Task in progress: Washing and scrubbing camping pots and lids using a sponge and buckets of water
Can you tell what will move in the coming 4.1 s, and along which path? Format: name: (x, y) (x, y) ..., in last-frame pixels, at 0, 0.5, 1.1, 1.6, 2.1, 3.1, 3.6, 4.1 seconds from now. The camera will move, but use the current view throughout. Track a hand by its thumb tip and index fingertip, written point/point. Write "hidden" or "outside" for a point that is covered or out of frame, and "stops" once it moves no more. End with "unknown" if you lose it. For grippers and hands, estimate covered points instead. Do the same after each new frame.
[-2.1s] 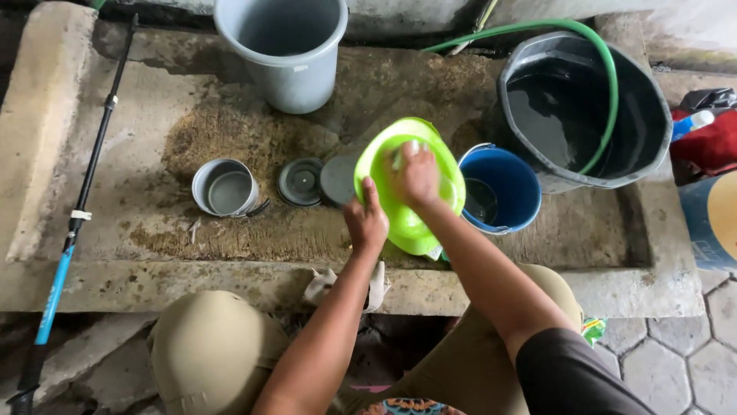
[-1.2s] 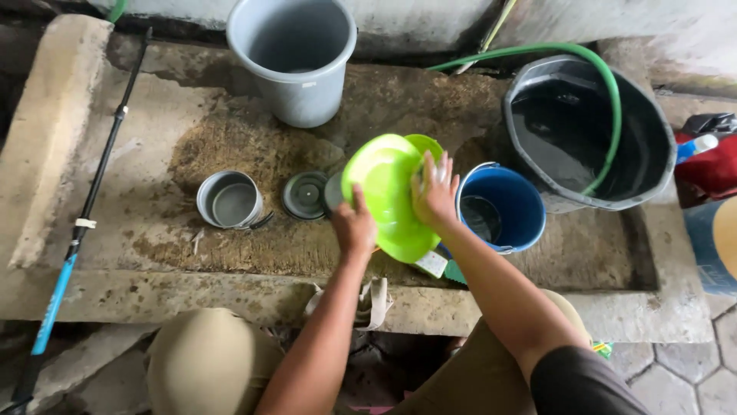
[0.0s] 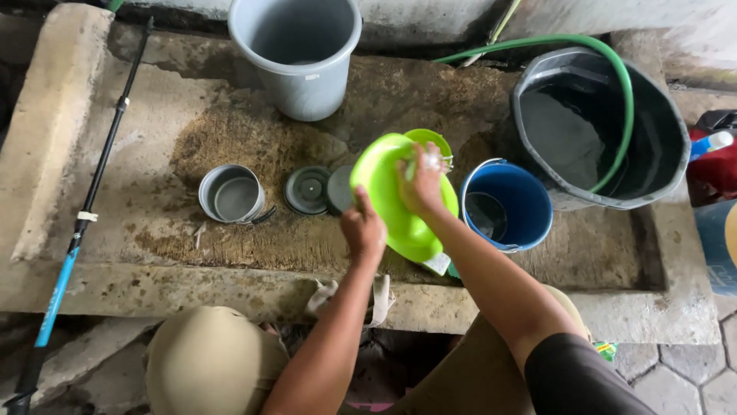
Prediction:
lime green plastic plate: (403, 197) (382, 200) (380, 168) (379, 159) (376, 175) (374, 152) (400, 165) (389, 160)
green scouring sponge: (424, 165) (406, 182) (423, 180) (381, 199) (377, 197) (386, 244) stops
small lime green bucket: (431, 143) (431, 143) (431, 143) (431, 143) (431, 143) (416, 93) (600, 138) (573, 105)
left hand: (355, 190)/(377, 212) (337, 182)/(356, 199) (343, 169)/(351, 174) (350, 168)/(367, 181) (345, 178)/(355, 180) (392, 174)/(397, 176) (394, 192)/(392, 194) (376, 188)/(375, 190)
right hand: (396, 168)/(408, 150) (378, 197)/(383, 176) (421, 183)/(406, 174) (365, 204)/(372, 169) (361, 209)/(358, 183) (441, 128)/(446, 115) (596, 153)/(616, 133) (580, 141)/(597, 134)

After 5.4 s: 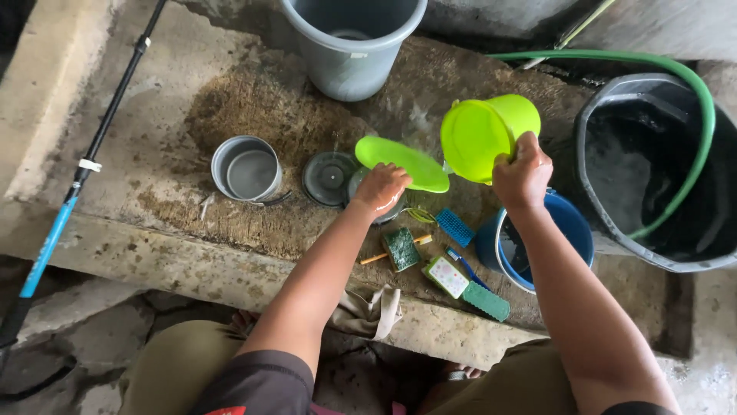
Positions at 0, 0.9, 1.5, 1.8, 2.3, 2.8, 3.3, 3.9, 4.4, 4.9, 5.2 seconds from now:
lime green plastic plate: (402, 164) (336, 190) (364, 185) (374, 201) (414, 265) stops
small lime green bucket: (489, 136) (355, 158) (419, 157) (459, 185) (501, 220) stops
beige cloth: (368, 311) (368, 311) (368, 311) (368, 311) (371, 309) (405, 259) (427, 209) (438, 203) (460, 222) (452, 204) (441, 212)
left hand: (401, 185)/(402, 189) (349, 203)/(353, 187) (336, 189)/(333, 175) (335, 209)/(338, 211) (355, 309)/(365, 290) (405, 246)/(416, 233) (427, 194)/(414, 190) (436, 165)/(429, 162) (484, 258)/(477, 213) (462, 214)/(446, 201) (384, 215)/(411, 193)
right hand: (507, 158)/(515, 153) (401, 174)/(405, 163) (447, 171)/(449, 169) (467, 183)/(478, 189) (444, 218)/(448, 220) (411, 289)/(422, 213) (437, 228)/(458, 210) (432, 281)/(416, 257) (484, 229)/(484, 199) (438, 223)/(454, 185) (475, 247)/(481, 196)

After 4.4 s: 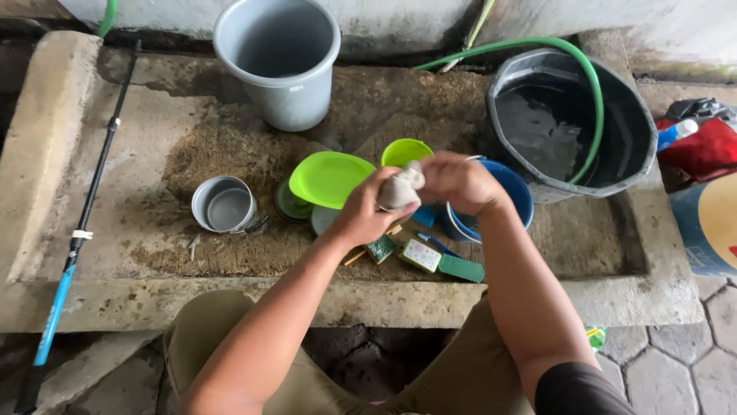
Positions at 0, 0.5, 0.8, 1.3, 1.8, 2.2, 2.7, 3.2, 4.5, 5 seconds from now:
beige cloth: (400, 188) (389, 176) (382, 184) (396, 185) (382, 177) (381, 202) (384, 196) hidden hidden (392, 209)
left hand: (421, 207)/(407, 175) (393, 176)/(382, 173) (338, 197)/(355, 175) (407, 216)/(397, 161) (404, 160)/(389, 160) (403, 174)/(393, 165) (414, 171)/(393, 204) (385, 162)/(380, 195) (411, 166)/(387, 197) (412, 189)/(399, 197)
right hand: (422, 191)/(417, 168) (387, 197)/(391, 163) (416, 204)/(409, 163) (413, 187)/(410, 157) (389, 195)/(391, 164) (410, 163)/(378, 167) (357, 229)/(367, 217) (360, 222)/(381, 197) (361, 239)/(368, 225) (372, 239)/(388, 222)

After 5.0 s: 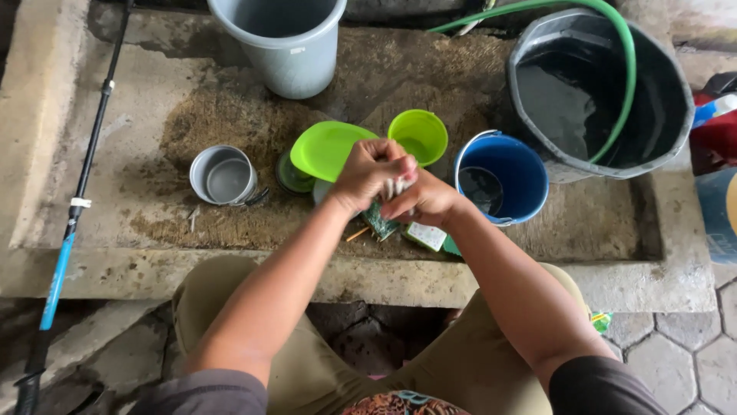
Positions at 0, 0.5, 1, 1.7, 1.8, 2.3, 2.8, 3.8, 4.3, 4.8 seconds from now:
lime green plastic plate: (328, 150) (328, 150) (328, 150) (328, 150) (328, 150) (339, 147) (330, 141) (408, 169) (356, 120) (373, 136)
beige cloth: (395, 187) hidden hidden (386, 171) (393, 152) (451, 98) (444, 112) (406, 117) (432, 143) (358, 158)
left hand: (419, 166)/(405, 174) (388, 152)/(392, 165) (388, 153)/(393, 165) (385, 159)/(381, 152) (388, 139)/(383, 136) (311, 121)/(306, 136) (311, 144)/(305, 143) (363, 140)/(366, 146) (307, 105)/(312, 108) (338, 114)/(345, 128)
right hand: (374, 217)/(391, 200) (363, 202)/(364, 200) (385, 177)/(381, 183) (395, 153)/(403, 147) (410, 132)/(412, 132) (426, 114)/(441, 109) (425, 123)/(447, 110) (405, 142)/(415, 134) (422, 161)/(433, 145) (340, 194)/(333, 165)

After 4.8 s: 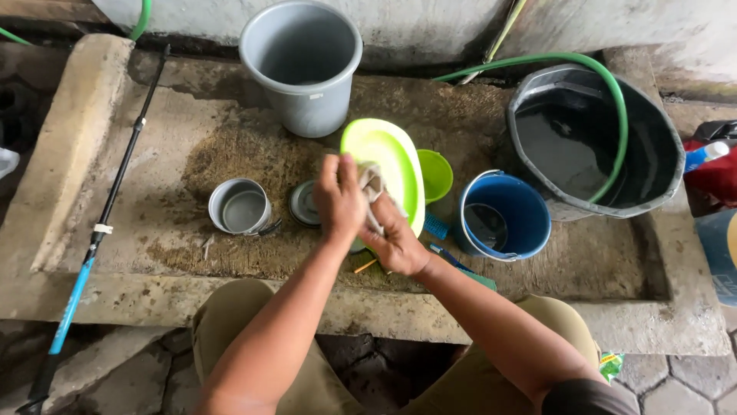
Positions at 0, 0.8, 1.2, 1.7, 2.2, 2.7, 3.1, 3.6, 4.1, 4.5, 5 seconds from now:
lime green plastic plate: (387, 175) (426, 238) (399, 184) (393, 161) (363, 172) (419, 214) (383, 169) (413, 228) (364, 172) (396, 258) (366, 195)
beige cloth: (371, 194) (439, 165) (445, 202) (450, 196) (403, 199) (450, 169) (417, 203) (432, 161) (419, 179) (396, 178) (435, 195)
left hand: (355, 155)/(360, 167) (398, 188)/(394, 189) (352, 159)/(358, 160) (336, 149)/(324, 144) (339, 150)/(352, 158) (401, 178)/(405, 212) (349, 156)/(367, 184) (389, 174)/(409, 204) (308, 144)/(340, 160) (375, 167)/(393, 199) (305, 137)/(315, 166)
right hand: (353, 227)/(348, 200) (404, 190)/(419, 172) (457, 155)/(469, 158) (441, 169)/(456, 171) (402, 201)/(402, 187) (439, 142)/(455, 125) (399, 210)/(426, 183) (416, 178)/(423, 153) (407, 204)/(428, 172) (390, 212)/(397, 174) (427, 203)/(439, 188)

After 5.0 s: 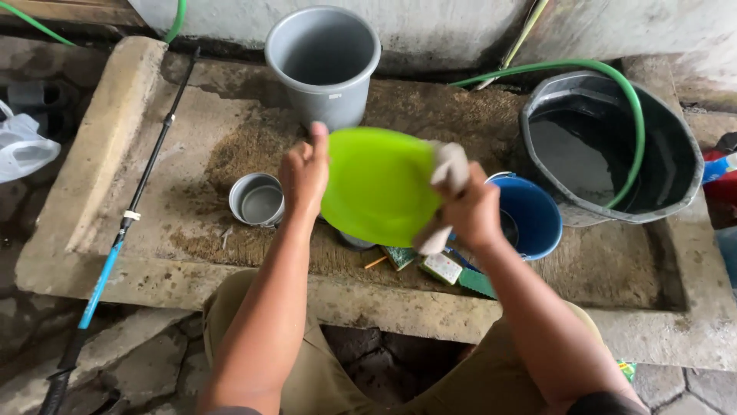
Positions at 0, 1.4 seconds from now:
lime green plastic plate: (378, 186) (268, 104)
beige cloth: (444, 190) (428, 207)
left hand: (322, 129)/(330, 158) (187, 123)/(184, 117)
right hand: (436, 198)/(449, 183) (450, 206)/(436, 185)

